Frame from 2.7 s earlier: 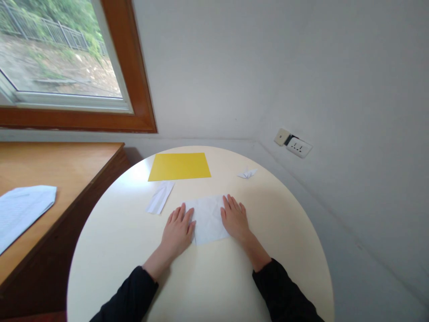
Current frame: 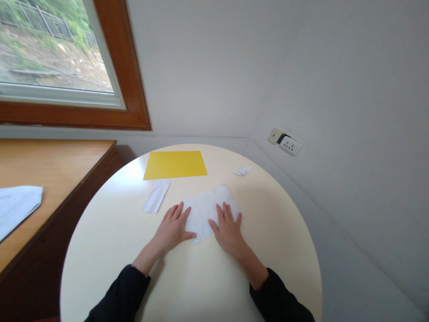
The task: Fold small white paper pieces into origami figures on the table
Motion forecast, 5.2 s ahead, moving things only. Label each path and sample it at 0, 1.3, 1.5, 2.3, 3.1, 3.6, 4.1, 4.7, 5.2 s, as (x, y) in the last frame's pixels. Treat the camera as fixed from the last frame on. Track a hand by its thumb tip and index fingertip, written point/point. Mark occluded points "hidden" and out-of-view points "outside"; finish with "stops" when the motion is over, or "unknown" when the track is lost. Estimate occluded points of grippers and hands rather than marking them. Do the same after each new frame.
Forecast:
right hand: (211, 220)/(217, 206) (207, 210)/(210, 189) (181, 212)/(186, 195) (207, 200)/(207, 189) (205, 202)/(212, 187) (207, 206)/(206, 194) (211, 203)/(213, 191) unknown

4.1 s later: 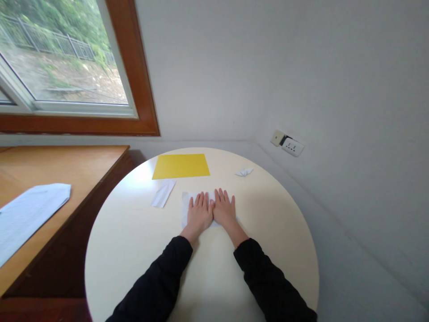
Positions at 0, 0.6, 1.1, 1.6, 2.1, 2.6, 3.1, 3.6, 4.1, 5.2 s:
left hand: (212, 203)/(207, 194) (201, 204)/(195, 193) (196, 205)/(189, 194) (191, 209)/(186, 198) (183, 214)/(181, 202) (173, 217)/(180, 205) (164, 212)/(170, 200) (215, 211)/(214, 199) (213, 211)/(209, 199) (194, 210)/(192, 199)

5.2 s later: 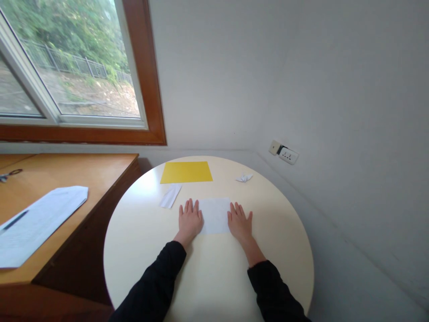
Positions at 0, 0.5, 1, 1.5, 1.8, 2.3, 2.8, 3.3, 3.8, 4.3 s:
left hand: (199, 211)/(197, 201) (198, 212)/(194, 201) (197, 211)/(195, 202) (198, 211)/(195, 201) (198, 212)/(195, 201) (196, 212)/(192, 202) (182, 214)/(180, 205) (215, 214)/(216, 203) (205, 212)/(201, 202) (190, 210)/(187, 201)
right hand: (230, 212)/(231, 204) (239, 208)/(239, 202) (199, 202)/(198, 197) (204, 208)/(204, 199) (214, 207)/(215, 197) unknown

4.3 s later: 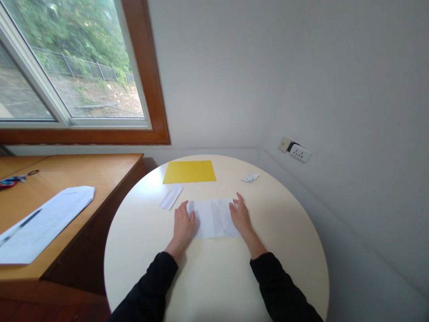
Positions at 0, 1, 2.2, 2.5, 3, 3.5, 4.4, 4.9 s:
creased white paper sheet: (214, 218) (196, 205) (163, 196) stops
small white origami figure: (250, 179) (250, 179) (250, 179) (250, 179) (250, 179) (250, 179) (252, 178) (233, 189)
left hand: (191, 211)/(188, 202) (179, 199)/(178, 201) (148, 201)/(140, 195) (164, 198)/(164, 189) (176, 208)/(172, 201) (202, 217)/(203, 205) (203, 221)/(204, 210) (204, 219)/(204, 209)
right hand: (232, 204)/(236, 193) (231, 199)/(235, 190) (231, 199)/(232, 194) (231, 199)/(231, 194) (230, 200)/(230, 195) (230, 200)/(228, 197) (248, 185)/(249, 178) (235, 195)/(232, 188)

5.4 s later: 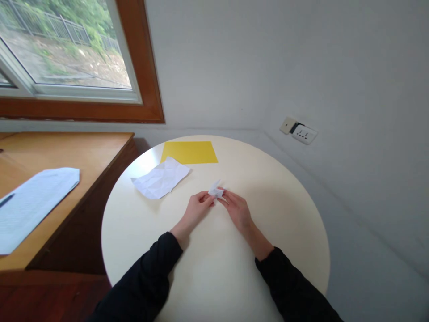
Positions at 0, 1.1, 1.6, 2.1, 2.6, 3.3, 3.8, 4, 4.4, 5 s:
small white origami figure: (216, 191) (219, 196) (218, 195) (218, 195) (217, 196) (216, 194) (212, 200) stops
left hand: (216, 195)/(217, 198) (217, 197)/(215, 203) (217, 200)/(212, 191) (216, 200)/(215, 194) (212, 197)/(212, 194) (217, 201)/(213, 200) (214, 196)/(209, 203) (213, 193)/(207, 204) (211, 191)/(207, 201) (211, 191)/(210, 200)
right hand: (228, 194)/(222, 191) (219, 197)/(221, 187) (222, 195)/(224, 186) (222, 194)/(223, 188) (218, 200)/(222, 187) (217, 199)/(216, 196) (211, 205)/(213, 204) stops

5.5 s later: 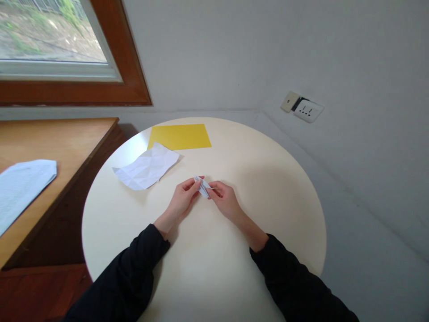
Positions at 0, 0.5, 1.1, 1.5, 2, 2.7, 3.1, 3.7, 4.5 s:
small white origami figure: (203, 187) (207, 183) (207, 182) (204, 184) (207, 183) (214, 187) (205, 184) (206, 188) (201, 187)
left hand: (202, 181)/(205, 179) (206, 184)/(204, 180) (202, 184)/(202, 179) (200, 183)/(198, 173) (201, 184)/(200, 184) (209, 195)/(214, 194) (206, 183)/(206, 188) (209, 186)/(207, 189) (202, 180)/(196, 184)
right hand: (204, 189)/(204, 189) (209, 184)/(209, 184) (208, 184)/(210, 186) (207, 186)/(209, 187) (209, 186)/(210, 187) (213, 182)/(214, 183) (209, 187)/(203, 182) (207, 188)/(204, 179) (206, 192)/(203, 195)

